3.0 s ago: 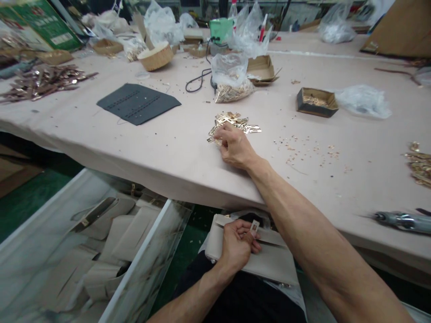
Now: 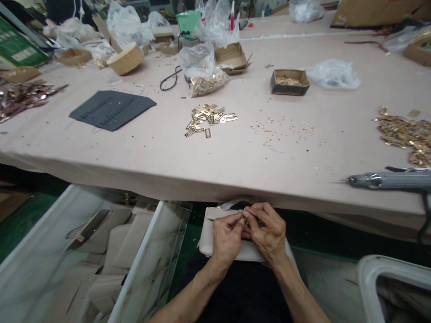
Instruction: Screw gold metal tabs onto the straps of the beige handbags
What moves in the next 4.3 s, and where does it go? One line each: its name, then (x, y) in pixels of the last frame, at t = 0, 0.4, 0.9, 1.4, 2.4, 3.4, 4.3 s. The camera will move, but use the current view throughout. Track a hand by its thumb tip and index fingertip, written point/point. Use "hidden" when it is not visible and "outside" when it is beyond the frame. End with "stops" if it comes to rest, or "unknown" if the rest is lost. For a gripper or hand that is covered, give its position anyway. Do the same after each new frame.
beige handbag with strap: (242, 235) (241, 235) (240, 235) (245, 236) (248, 241) (248, 244) (249, 249)
gold metal tab: (244, 219) (247, 220) (247, 217) (252, 218) (250, 221) (251, 230) (250, 227)
left hand: (247, 220)/(251, 213) (250, 218)/(251, 214) (250, 222)/(255, 216) (257, 220)/(262, 219) (256, 223)/(258, 221) (257, 230)/(258, 229) (260, 233)/(257, 228)
right hand: (249, 214)/(244, 210) (250, 211)/(248, 211) (252, 214)/(245, 211) (257, 215)/(251, 217) (253, 218)/(249, 220) (255, 222)/(249, 222) (253, 231)/(245, 219)

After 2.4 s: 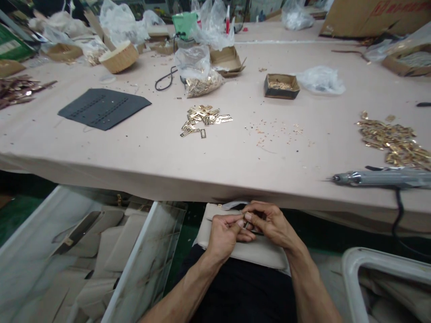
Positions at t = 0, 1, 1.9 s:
left hand: (249, 219)/(252, 217) (250, 226)/(251, 225) (253, 229)/(250, 224)
right hand: (246, 215)/(243, 217) (248, 219)/(242, 218) (247, 227)/(239, 216)

